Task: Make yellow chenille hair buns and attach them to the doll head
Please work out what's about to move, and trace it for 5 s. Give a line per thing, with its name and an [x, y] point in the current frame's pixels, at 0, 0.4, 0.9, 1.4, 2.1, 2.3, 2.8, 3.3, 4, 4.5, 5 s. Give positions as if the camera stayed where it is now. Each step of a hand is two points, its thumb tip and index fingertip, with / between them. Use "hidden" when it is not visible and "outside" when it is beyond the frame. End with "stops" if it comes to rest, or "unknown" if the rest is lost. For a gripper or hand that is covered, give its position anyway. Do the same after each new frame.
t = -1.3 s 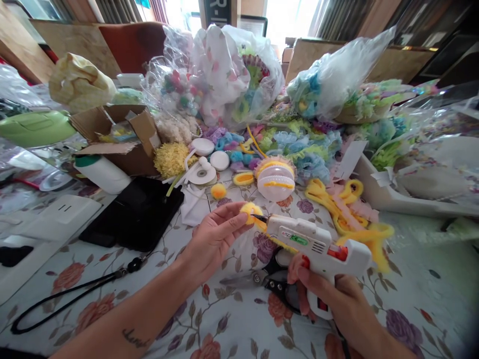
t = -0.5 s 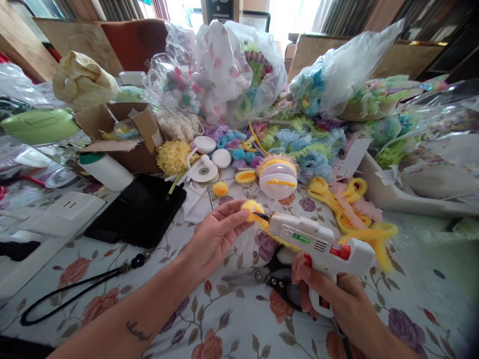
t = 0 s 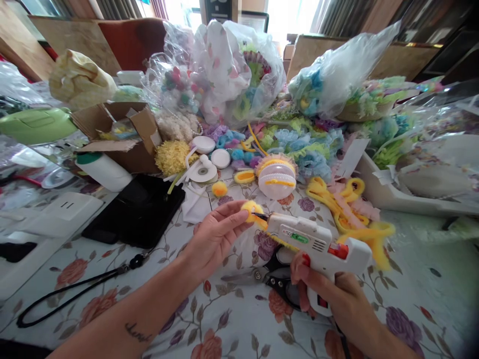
right hand: [296, 262]/[297, 283] [296, 264]/[298, 287] [297, 260]/[298, 282] [296, 263]/[300, 296] [296, 261]/[297, 284] [296, 263]/[301, 295] [295, 261]/[300, 294] [296, 264]/[298, 288] [295, 262]/[296, 285] [295, 261]/[296, 280] [294, 261]/[294, 278]

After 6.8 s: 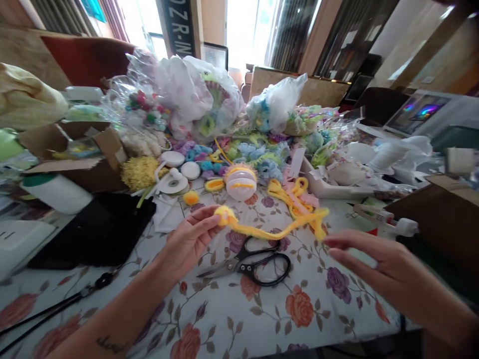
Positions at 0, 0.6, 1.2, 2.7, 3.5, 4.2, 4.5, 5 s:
yellow chenille bun with trailing stem: [226, 216] [227, 221] [231, 225] [236, 228] stops
left hand: [218, 215]/[217, 207] [224, 220]/[225, 212] [231, 224]/[229, 217] [236, 231]/[234, 223] [235, 228]/[233, 222] [235, 231]/[234, 222] [234, 229]/[235, 220] [238, 234]/[239, 224]

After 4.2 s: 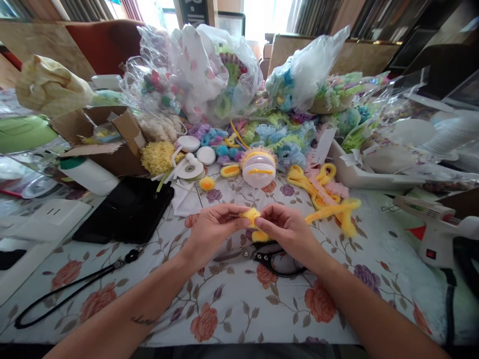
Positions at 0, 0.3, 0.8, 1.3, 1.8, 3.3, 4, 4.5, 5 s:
left hand: [253, 219]/[252, 210] [252, 217]/[253, 208] [256, 223]/[257, 212] [251, 223]/[257, 215] [252, 222]/[259, 215] [252, 222]/[241, 184] [254, 224]/[243, 194] [237, 202]/[237, 205] [253, 223]/[252, 215]
right hand: [256, 218]/[261, 224] [256, 218]/[257, 220] [253, 221]/[256, 222] [254, 222]/[256, 222] [254, 223]/[257, 223] [257, 225]/[251, 218] [256, 224]/[258, 218] [262, 218]/[265, 211] [257, 226]/[259, 217]

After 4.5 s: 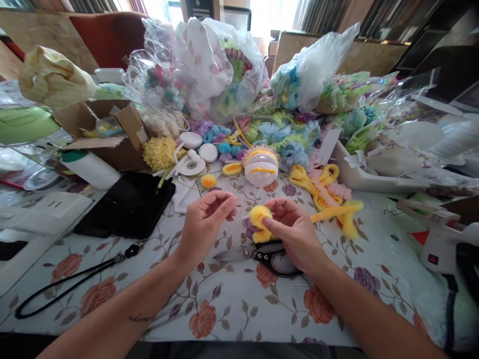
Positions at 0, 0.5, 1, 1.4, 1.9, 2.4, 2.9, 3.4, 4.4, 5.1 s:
yellow chenille bun with trailing stem: [260, 216] [257, 216] [257, 218] [255, 220] [257, 217] [254, 220] [253, 219] [253, 219] [256, 212] [250, 211]
left hand: [239, 201]/[239, 204] [255, 222]/[253, 214] [255, 223]/[256, 216] [252, 224]/[253, 218] [256, 222]/[255, 213] [256, 225]/[254, 214] [253, 225]/[252, 214] [255, 225]/[253, 214] [253, 215]/[252, 206] [251, 213]/[253, 200]
right hand: [263, 218]/[267, 211] [259, 225]/[261, 216] [259, 227]/[261, 217] [258, 229]/[258, 217] [258, 226]/[261, 214] [260, 227]/[254, 217] [258, 229]/[257, 216] [257, 228]/[257, 215] [256, 220]/[258, 207] [250, 227]/[254, 207]

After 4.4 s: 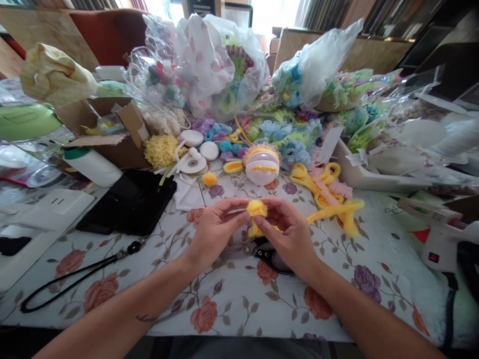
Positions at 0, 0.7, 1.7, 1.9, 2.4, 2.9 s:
yellow chenille bun with trailing stem: [257, 209] [251, 208] [218, 181] [230, 194] stops
black-handled scissors: [257, 252] [257, 252] [281, 248] [285, 230] [279, 237] [279, 237]
left hand: [254, 212]/[253, 203] [252, 210]/[254, 197] [220, 181]/[219, 172] [232, 194]/[233, 186] [235, 196]/[241, 181] [236, 199]/[241, 186]
right hand: [257, 217]/[259, 205] [250, 224]/[255, 204] [291, 267]/[292, 254] [303, 251]/[295, 253] [293, 245]/[290, 263] [290, 244]/[288, 264]

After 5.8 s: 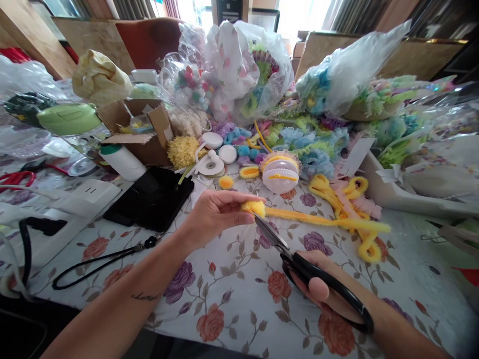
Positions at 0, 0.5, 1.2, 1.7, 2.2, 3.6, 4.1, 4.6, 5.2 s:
white hot glue gun: [466, 249] [466, 249] [466, 249] [466, 249] [466, 249] [466, 249] hidden hidden [334, 252]
yellow chenille bun with trailing stem: [255, 209] [255, 208] [256, 212] [256, 212] [254, 208] [247, 199] [257, 207] [255, 206] [252, 203]
black-handled scissors: [293, 261] [294, 260] [294, 262] [294, 261] hidden [274, 249] stops
left hand: [258, 221]/[262, 199] [257, 219]/[260, 198] [259, 224]/[265, 203] [259, 223]/[264, 203] [257, 216]/[258, 199] [249, 200]/[251, 189] [259, 213]/[259, 195] [259, 211]/[258, 196] [254, 209]/[256, 192]
right hand: [319, 285]/[301, 295] [314, 278]/[304, 295] [308, 284]/[300, 293] [305, 287]/[303, 295] unknown

